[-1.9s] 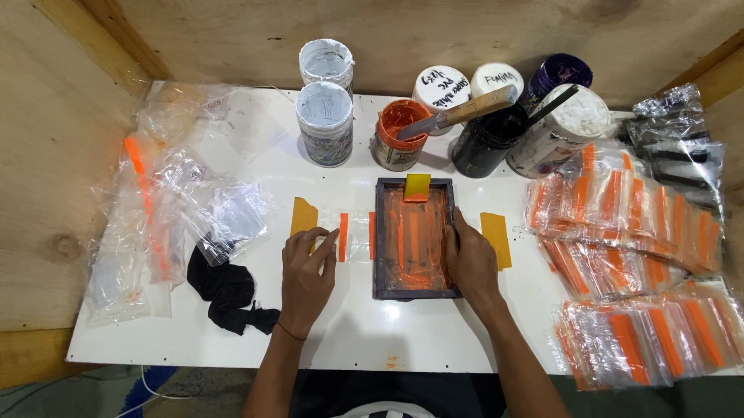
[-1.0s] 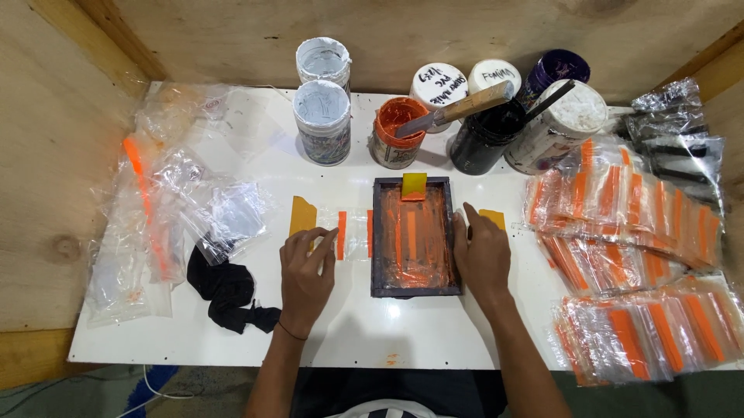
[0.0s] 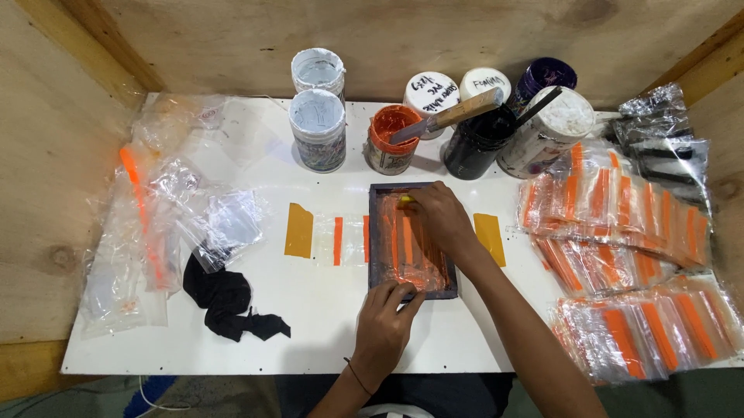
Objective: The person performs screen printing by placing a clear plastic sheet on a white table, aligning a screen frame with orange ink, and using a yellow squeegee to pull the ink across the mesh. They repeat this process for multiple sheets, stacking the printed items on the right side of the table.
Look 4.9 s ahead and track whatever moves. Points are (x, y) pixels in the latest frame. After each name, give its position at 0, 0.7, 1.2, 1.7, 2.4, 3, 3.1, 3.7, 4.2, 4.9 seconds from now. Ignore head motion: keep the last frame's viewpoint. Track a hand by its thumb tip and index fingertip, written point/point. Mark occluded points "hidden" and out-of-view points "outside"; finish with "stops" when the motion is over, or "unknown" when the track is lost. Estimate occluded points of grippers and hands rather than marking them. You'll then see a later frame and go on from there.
yellow squeegee: (408, 201) (407, 220) (407, 242) (408, 262) (412, 268) (404, 196) stops
left hand: (408, 298)/(422, 292) (401, 301)/(421, 292) (408, 299)/(422, 293) (414, 299)/(422, 292) (402, 300)/(422, 291) (408, 302)/(421, 292) (408, 301)/(423, 290) (321, 233)/(327, 218) stops
right hand: (406, 207)/(408, 202) (416, 232)/(405, 219) (417, 261)/(405, 241) (419, 284)/(407, 261) (423, 278)/(410, 269) (418, 200)/(403, 179) (421, 194)/(417, 175) (436, 221)/(449, 202) (439, 224)/(445, 204) (442, 224)/(446, 204)

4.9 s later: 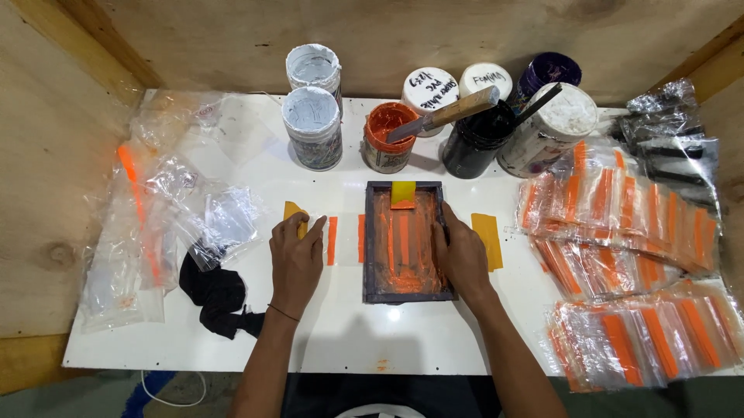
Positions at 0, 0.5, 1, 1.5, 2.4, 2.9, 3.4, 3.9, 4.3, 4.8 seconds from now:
screen printing frame: (408, 242) (409, 242) (409, 241) (410, 240) (410, 240) (410, 240) (411, 240) (454, 230) (452, 241) (448, 244)
yellow squeegee: (403, 194) (403, 194) (403, 194) (403, 194) (403, 194) (403, 194) (403, 194) (454, 181) (448, 193) (445, 197)
right hand: (436, 225)/(441, 204) (435, 225)/(441, 204) (436, 226)/(443, 206) (436, 226)/(443, 205) (436, 225)/(442, 204) (436, 226)/(443, 205) (438, 225)/(444, 205) (482, 223)/(489, 199) (479, 226)/(485, 204) (478, 229)/(484, 207)

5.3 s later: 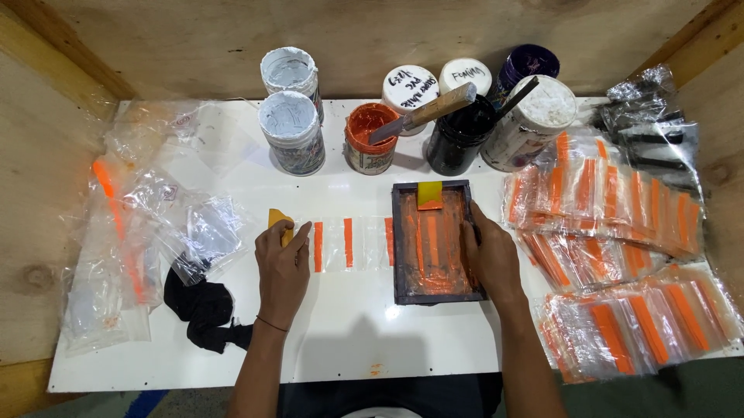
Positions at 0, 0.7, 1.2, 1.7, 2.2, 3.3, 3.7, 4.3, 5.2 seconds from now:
yellow squeegee: (430, 195) (430, 195) (430, 195) (428, 197) (429, 210) (431, 247) (431, 266) (437, 262) (429, 223)
left hand: (304, 243)/(309, 224) (303, 242)/(306, 222) (303, 236)/(301, 217) (307, 239)/(309, 221) (427, 309)/(426, 296) (421, 304)/(426, 295) stops
right hand: (465, 225)/(471, 204) (469, 221)/(480, 203) (448, 199)/(438, 182) (433, 196)/(428, 184) (439, 220)/(428, 210) (434, 267)/(429, 245) (441, 281)/(430, 263) (430, 277)/(435, 272) (425, 230)/(425, 222)

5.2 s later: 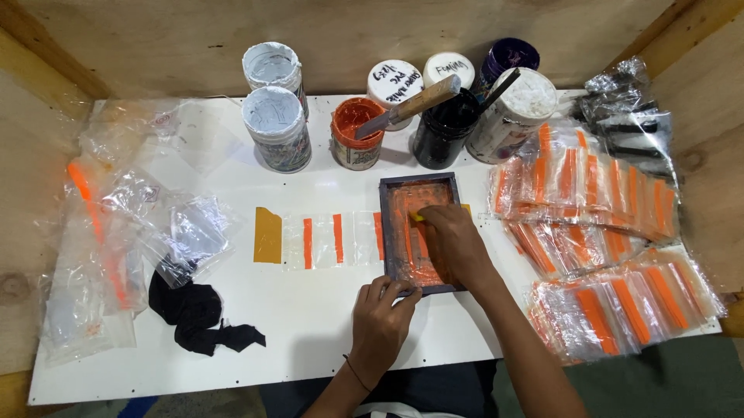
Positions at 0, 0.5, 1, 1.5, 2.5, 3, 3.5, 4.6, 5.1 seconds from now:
yellow squeegee: (420, 217) (424, 254) (432, 248) (415, 192) (421, 185) stops
left hand: (415, 296)/(417, 288) (418, 299)/(417, 288) (412, 297)/(419, 290) (409, 296)/(419, 291) (296, 222)/(299, 212) stops
right hand: (416, 225)/(416, 217) (432, 275)/(424, 247) (436, 257)/(432, 245) (430, 198)/(415, 181) (449, 205)/(454, 184) stops

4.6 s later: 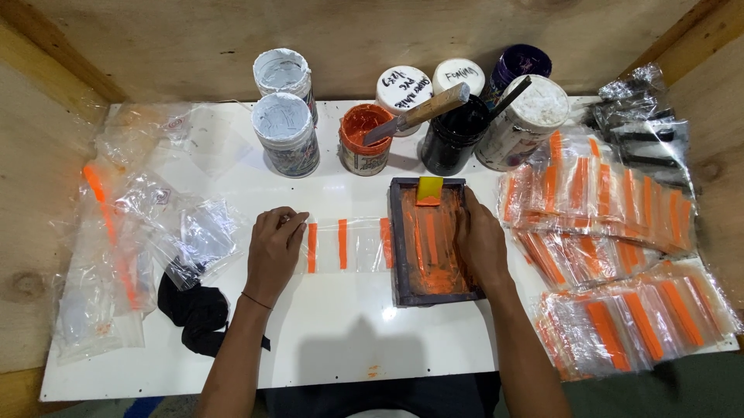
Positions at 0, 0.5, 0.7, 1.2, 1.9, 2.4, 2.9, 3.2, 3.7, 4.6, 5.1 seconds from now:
screen printing frame: (435, 242) (436, 241) (436, 241) (438, 241) (380, 327) (392, 331) stops
yellow squeegee: (429, 190) (429, 190) (429, 190) (429, 190) (324, 329) (336, 333) stops
orange-striped plastic sheet: (367, 243) (367, 243) (367, 243) (367, 243) (367, 243) (366, 240) (368, 240) (368, 237) (365, 232) (609, 323) (663, 308)
left hand: (303, 225)/(306, 215) (304, 225)/(306, 215) (303, 225)/(306, 215) (303, 225)/(306, 215) (303, 224)/(306, 214) (299, 224)/(305, 215) (298, 225)/(298, 221) (294, 223)/(296, 219) (293, 224)/(286, 226) (511, 339)/(520, 310) (607, 341)/(602, 312)
right hand: (462, 212)/(464, 188) (463, 212)/(467, 190) (463, 212)/(466, 189) (464, 212)/(467, 189) (347, 291)/(321, 282) (403, 240)/(394, 230) (445, 224)/(443, 215) (446, 220)/(443, 214) (448, 216)/(449, 205) outside outside

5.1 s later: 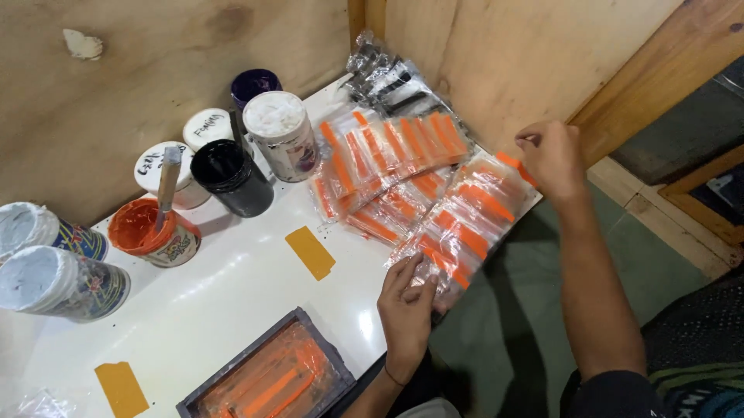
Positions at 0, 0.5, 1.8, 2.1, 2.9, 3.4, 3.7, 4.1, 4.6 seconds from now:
orange-striped plastic sheet: (471, 217) (473, 218) (464, 224) (468, 250) hidden hidden hidden hidden hidden
clear plastic sheet: hidden hidden hidden hidden (67, 339) (70, 341) (103, 344) (138, 332) (162, 318)
left hand: (432, 276)/(423, 253) (444, 265)/(430, 240) (442, 288)/(433, 259) (389, 306)/(394, 299) (85, 344)/(82, 326) (77, 358)/(72, 337) (63, 375)/(57, 359) (95, 371)/(96, 358) (121, 361)/(125, 348)
right hand: (522, 140)/(516, 137) (533, 160)/(522, 171) (515, 164)/(512, 168) (434, 198)/(432, 195) (134, 337)/(125, 326) (123, 323)/(123, 310) (151, 309)/(154, 299) (206, 295)/(209, 285) (240, 279)/(229, 261)

